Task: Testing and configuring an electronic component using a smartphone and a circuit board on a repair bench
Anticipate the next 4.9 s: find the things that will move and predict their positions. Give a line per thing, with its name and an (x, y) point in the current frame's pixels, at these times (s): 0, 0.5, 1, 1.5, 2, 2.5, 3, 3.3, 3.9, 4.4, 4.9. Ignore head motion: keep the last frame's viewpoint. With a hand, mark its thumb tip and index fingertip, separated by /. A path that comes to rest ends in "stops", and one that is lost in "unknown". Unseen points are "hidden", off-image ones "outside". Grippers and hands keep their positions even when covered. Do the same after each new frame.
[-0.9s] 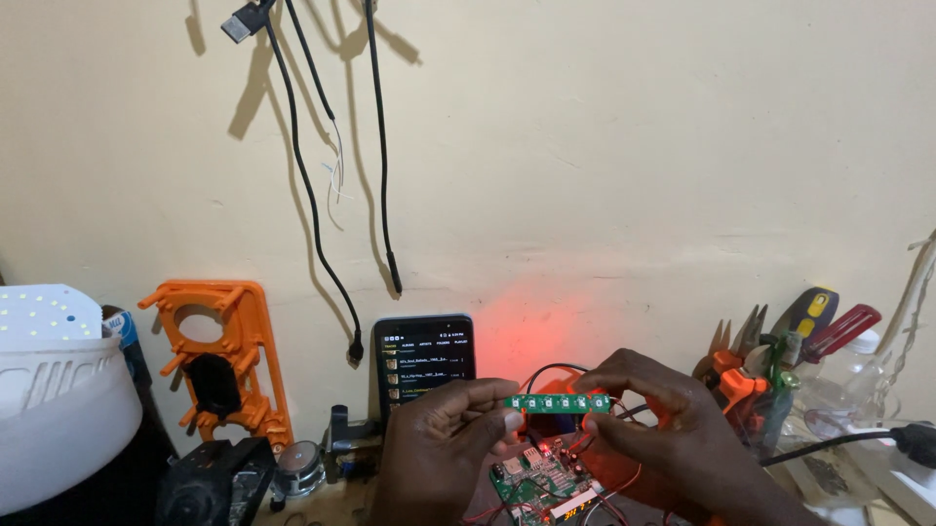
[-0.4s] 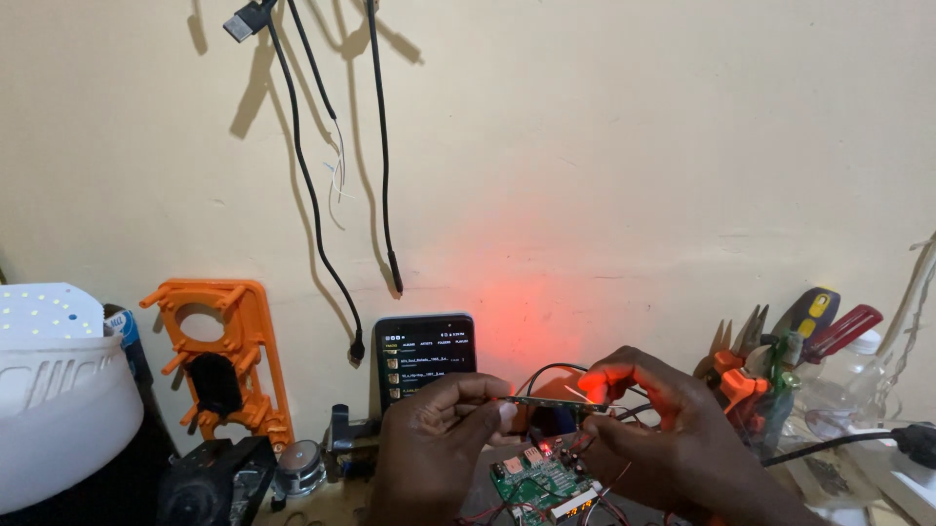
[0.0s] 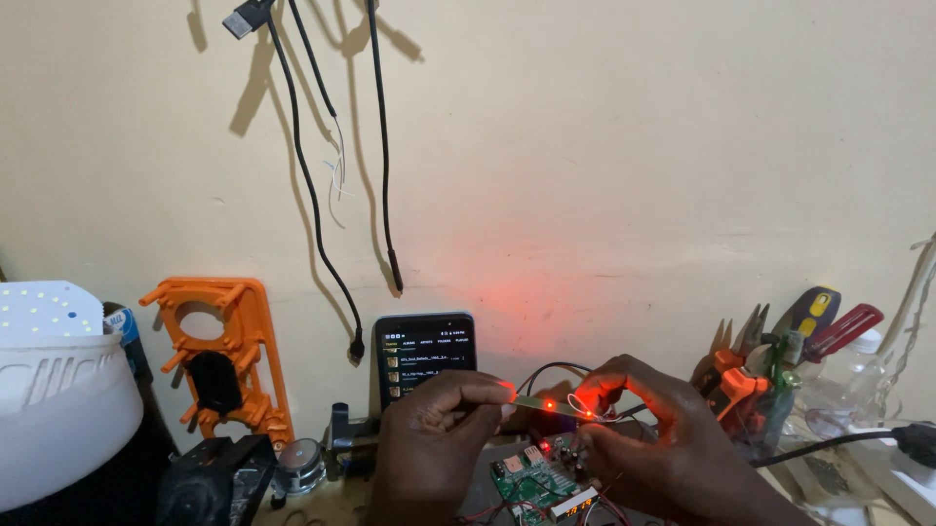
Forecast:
narrow green LED button circuit board: (553, 406) (552, 412) (549, 407) (552, 402) (546, 399) (544, 397) (543, 398) (543, 400) (533, 398) (539, 406) (538, 408)
left hand: (500, 402)/(509, 390) (501, 406)/(515, 405) (507, 418)/(515, 384) (500, 401)/(516, 389) (498, 401)/(506, 378) (513, 416)/(514, 381) (509, 413)/(515, 383) (508, 412)/(513, 384) (481, 409)/(500, 385) (510, 414)/(510, 395) (508, 414)/(512, 392)
right hand: (578, 420)/(575, 417) (586, 418)/(581, 412) (583, 420)/(574, 395) (592, 411)/(576, 380) (589, 416)/(582, 382) (593, 408)/(585, 380) (594, 410)/(587, 386) (597, 411)/(586, 388) (634, 369)/(626, 361) (700, 461)/(718, 478) (674, 417)/(673, 425)

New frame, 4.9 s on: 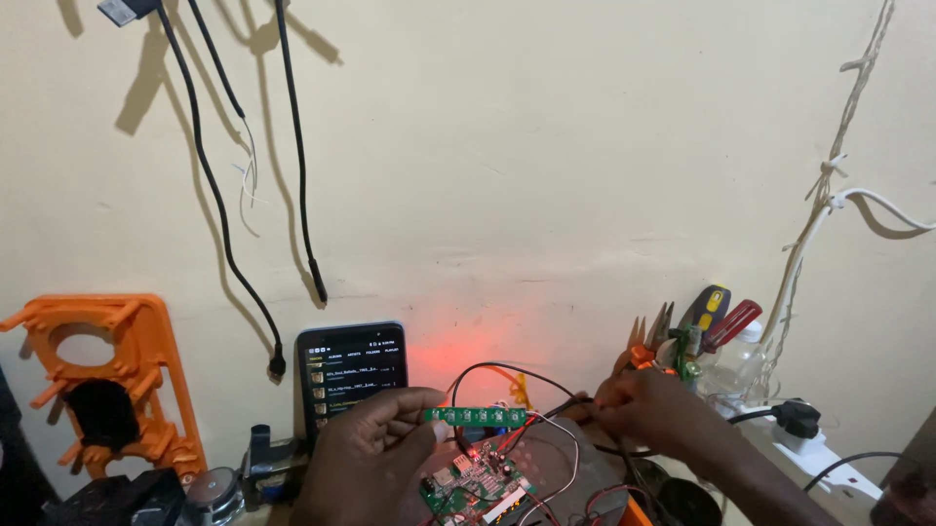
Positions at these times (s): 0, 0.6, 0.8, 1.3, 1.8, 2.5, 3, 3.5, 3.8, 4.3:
metal tweezers: hidden (566, 364) (614, 313) (589, 385) (589, 396) (595, 449) (584, 458) stops
right hand: (601, 413)/(601, 421) (567, 404)/(566, 416) (582, 337)/(586, 331) (547, 408)/(561, 397) (550, 411)/(561, 402) (552, 438)/(546, 436) (549, 445)/(544, 448) (548, 448)/(544, 452) (548, 445)/(548, 449) (551, 441)/(544, 445)

